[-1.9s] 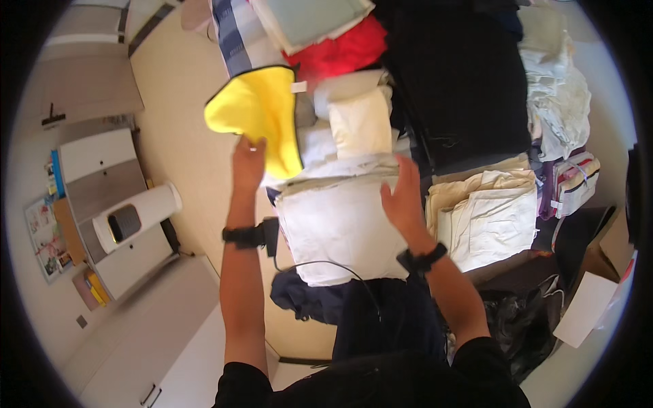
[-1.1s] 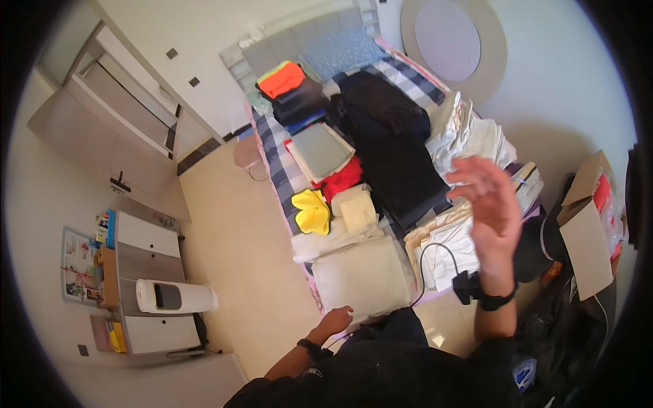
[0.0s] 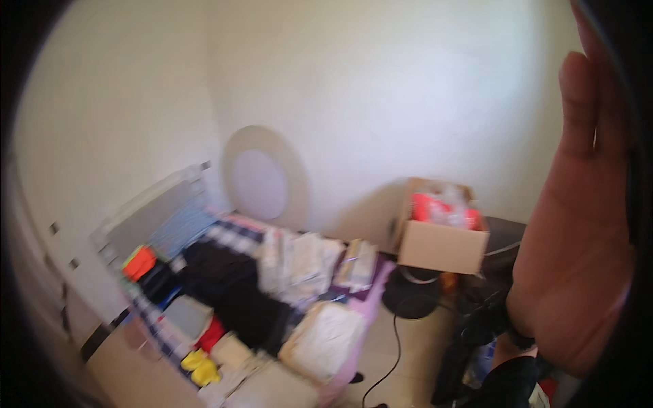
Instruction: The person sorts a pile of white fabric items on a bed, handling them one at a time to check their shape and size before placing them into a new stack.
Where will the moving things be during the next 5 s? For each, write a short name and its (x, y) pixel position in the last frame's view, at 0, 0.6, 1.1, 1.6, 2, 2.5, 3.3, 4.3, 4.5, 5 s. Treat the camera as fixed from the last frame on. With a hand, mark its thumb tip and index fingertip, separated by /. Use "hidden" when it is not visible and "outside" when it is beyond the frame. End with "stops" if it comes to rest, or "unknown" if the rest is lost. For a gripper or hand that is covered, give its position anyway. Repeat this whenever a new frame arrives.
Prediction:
left hand: outside/(312, 407) (377, 393)/(371, 394) (401, 373)/(402, 371) (397, 360)/(398, 361) (410, 359)/(406, 360) outside outside outside outside outside

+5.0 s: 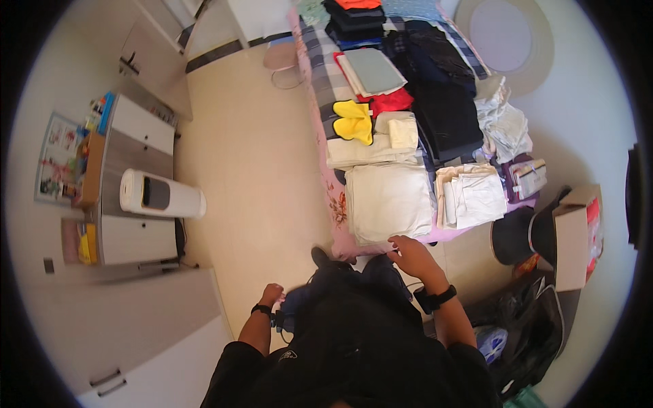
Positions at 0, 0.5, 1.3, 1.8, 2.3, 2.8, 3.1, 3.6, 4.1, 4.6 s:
left hand: (281, 287)/(284, 290) (284, 228)/(286, 229) (281, 248)/(282, 251) (304, 178)/(302, 178) (347, 149)/(354, 138) (342, 148)/(343, 144) (354, 148)/(357, 147) (405, 152)/(413, 147) (387, 148)/(392, 141) (390, 146)/(393, 140)
right hand: (390, 253)/(392, 240) (394, 250)/(398, 238) (410, 240)/(412, 229) (382, 240)/(389, 235) (335, 239)/(344, 238) (318, 240)/(325, 244) (313, 238)/(320, 241) (375, 212)/(371, 217) (390, 208)/(381, 215) (389, 211)/(381, 218)

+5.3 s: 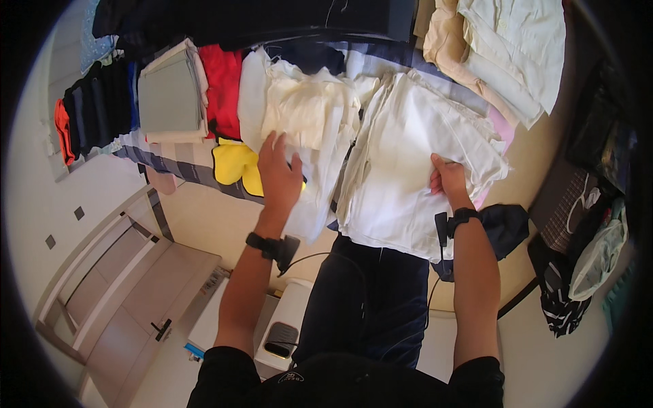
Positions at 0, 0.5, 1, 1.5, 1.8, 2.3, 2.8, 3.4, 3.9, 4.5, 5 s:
left hand: (293, 156)/(283, 135) (339, 192)/(338, 171) (428, 185)/(416, 202) (434, 176)/(423, 198) (440, 176)/(427, 197) (439, 180)/(428, 200) (436, 233)/(404, 229) (438, 244)/(421, 238) (467, 248)/(462, 242) (571, 97)/(561, 92) unknown
right hand: (432, 153)/(434, 176) (430, 149)/(432, 171) (438, 156)/(437, 171) (444, 130)/(454, 150) (448, 130)/(459, 148) (446, 127)/(460, 145) (442, 131)/(454, 150) (506, 158)/(509, 160) (594, 95)/(590, 98) unknown

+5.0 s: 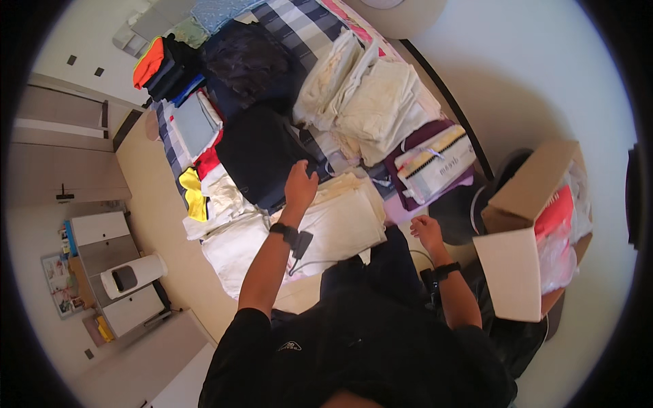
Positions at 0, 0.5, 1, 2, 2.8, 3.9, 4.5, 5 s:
folded white cloth: hidden hidden (341, 77) (370, 111) (301, 259) (308, 328) (230, 307) (224, 278)
left hand: (314, 174)/(305, 164) (306, 110)/(293, 95) (318, 110)/(317, 107) (401, 174)/(403, 164) (346, 282)/(312, 264) (303, 358)/(293, 353) (212, 331)/(209, 325) (200, 270)/(204, 254)
right hand: (413, 220)/(410, 222) (402, 188)/(399, 190) (401, 185)/(399, 188) (388, 97)/(379, 102) (402, 285)/(381, 285) (342, 307)/(331, 297) (271, 308)/(268, 295) (258, 299)/(264, 286)

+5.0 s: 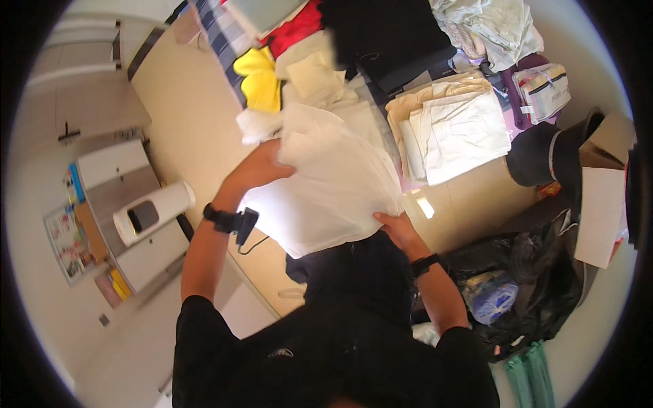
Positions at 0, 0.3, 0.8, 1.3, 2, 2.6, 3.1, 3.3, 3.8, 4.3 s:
folded white cloth: (326, 184) (348, 157) (346, 158) (334, 167) (355, 155) (362, 152) (354, 157) (355, 157) (342, 152) (324, 161)
left hand: (294, 169)/(297, 144) (329, 137)/(324, 112) (308, 144)/(300, 121) (286, 147)/(286, 123) (344, 115)/(339, 110) (354, 119)/(351, 98) (355, 128)/(352, 107) (354, 127)/(351, 107) (310, 163)/(295, 146) (301, 177)/(281, 175)
right hand: (374, 214)/(376, 197) (374, 182)/(376, 182) (355, 198)/(354, 195) (320, 209)/(320, 212) (374, 188)/(372, 190) (375, 190)/(374, 191) (370, 188)/(371, 203) (370, 187)/(371, 204) (376, 187)/(374, 201) (386, 162)/(393, 149)

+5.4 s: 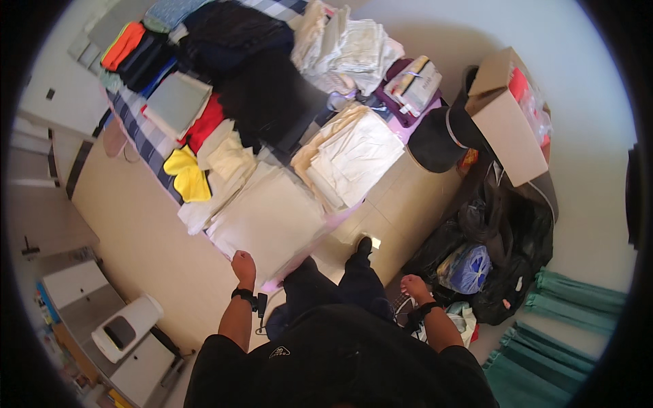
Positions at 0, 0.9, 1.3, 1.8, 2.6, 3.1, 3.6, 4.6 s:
folded cream cloth: (309, 33) (309, 33) (309, 33) (309, 33) (303, 22) (293, 25) (292, 25) outside
left hand: (244, 252)/(246, 255) (312, 219)/(314, 218) (335, 135)/(335, 132) (338, 43)/(331, 41) (303, 28)/(295, 25) (295, 32)/(284, 35) (293, 35)/(286, 35) outside
right hand: (403, 282)/(401, 283) (436, 196)/(434, 199) (440, 159)/(437, 161) (393, 98)/(389, 99) (387, 102)/(383, 101) (386, 101)/(382, 101) (386, 102)/(382, 102) (384, 88)/(380, 89)

